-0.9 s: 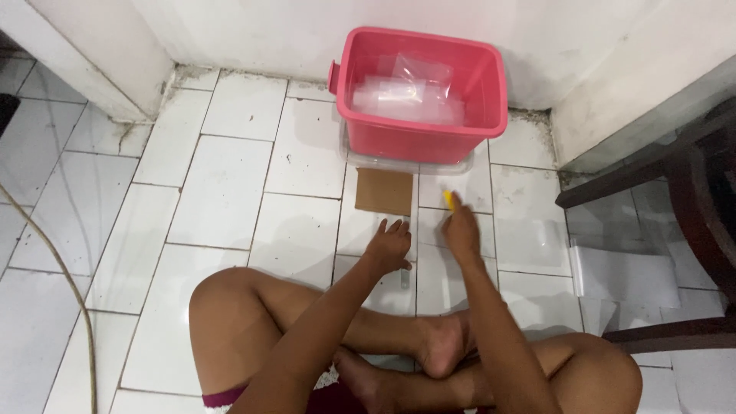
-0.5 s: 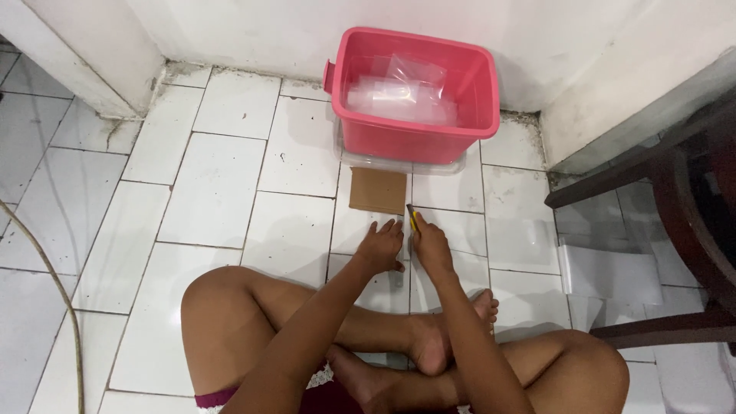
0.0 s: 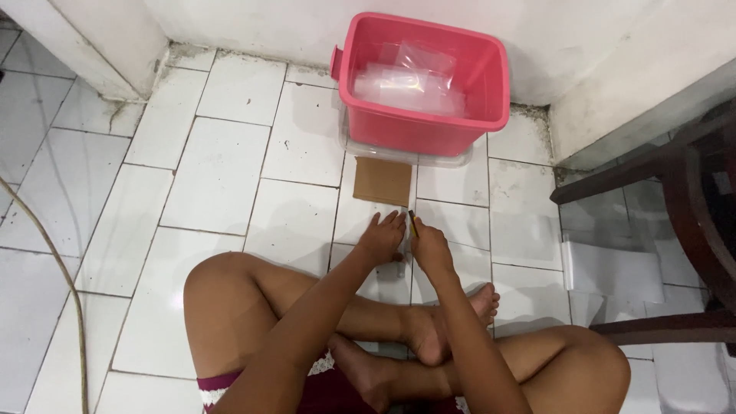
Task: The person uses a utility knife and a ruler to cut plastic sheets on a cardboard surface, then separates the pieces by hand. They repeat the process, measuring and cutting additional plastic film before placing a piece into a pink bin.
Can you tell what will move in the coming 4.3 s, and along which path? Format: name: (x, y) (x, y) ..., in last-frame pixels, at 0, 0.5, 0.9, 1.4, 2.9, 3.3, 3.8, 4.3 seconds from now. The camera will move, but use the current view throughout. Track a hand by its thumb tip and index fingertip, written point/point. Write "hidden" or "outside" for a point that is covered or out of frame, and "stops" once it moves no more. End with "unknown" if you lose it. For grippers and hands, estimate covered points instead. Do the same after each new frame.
yellow utility knife: (414, 227) (415, 266) (423, 218) (415, 235) (419, 262) (464, 228) (453, 221) (456, 231)
clear plastic sheet: (388, 255) (388, 255) (388, 255) (388, 255) (388, 255) (388, 255) (380, 241) (401, 249)
left hand: (400, 260)/(402, 226) (404, 262)/(402, 224) (406, 262)/(403, 223) (403, 261)/(403, 225) (405, 263)/(399, 223) (380, 255)/(381, 220) (372, 228)/(367, 226) (394, 242)/(391, 232)
right hand: (417, 238)/(417, 221) (420, 278)/(418, 260) (425, 227)/(425, 211) (418, 248)/(419, 231) (421, 269)/(419, 255) (466, 244)/(470, 232) (444, 248)/(451, 223) (407, 244)/(416, 224)

